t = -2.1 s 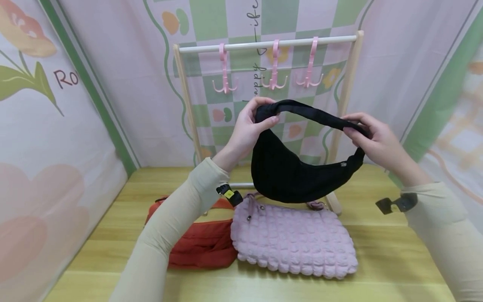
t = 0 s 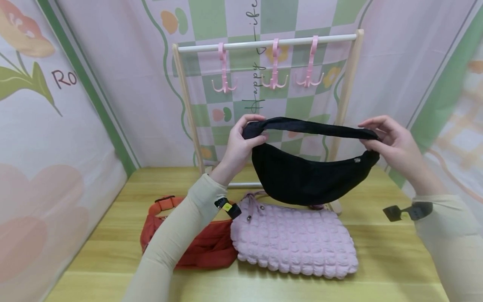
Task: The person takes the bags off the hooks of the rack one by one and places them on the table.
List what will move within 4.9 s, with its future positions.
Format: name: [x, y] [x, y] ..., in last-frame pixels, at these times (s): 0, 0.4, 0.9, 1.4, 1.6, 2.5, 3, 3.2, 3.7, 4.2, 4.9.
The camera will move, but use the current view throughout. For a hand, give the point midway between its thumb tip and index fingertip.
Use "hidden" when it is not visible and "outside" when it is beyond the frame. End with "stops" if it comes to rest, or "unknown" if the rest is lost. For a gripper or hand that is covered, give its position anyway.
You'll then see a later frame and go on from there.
black crescent shoulder bag: [312, 181] [312, 180] [312, 178] [311, 178] [312, 180] [316, 183] [323, 190] [325, 192] [332, 198] [341, 203] [354, 209]
left hand: [276, 127] [275, 130] [270, 127] [266, 125] [265, 124] [268, 125] [274, 130] [276, 131] [284, 137] [294, 141] [306, 148]
right hand: [372, 133] [379, 133] [380, 135] [382, 135] [382, 137] [387, 145] [392, 145] [393, 146] [399, 147] [405, 150] [421, 157]

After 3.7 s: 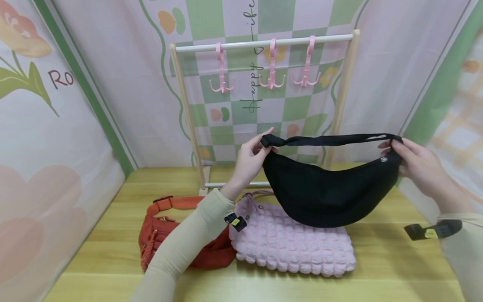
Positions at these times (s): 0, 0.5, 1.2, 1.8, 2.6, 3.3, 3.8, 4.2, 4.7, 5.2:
black crescent shoulder bag: [330, 196] [339, 201] [351, 207] [365, 215] [376, 228] [376, 235] [372, 240] [368, 242] [366, 243] [365, 247]
left hand: [282, 136] [292, 140] [303, 147] [312, 152] [318, 171] [315, 178] [315, 184] [311, 188] [309, 190] [310, 195]
right hand: [395, 146] [401, 149] [416, 155] [425, 157] [426, 168] unknown

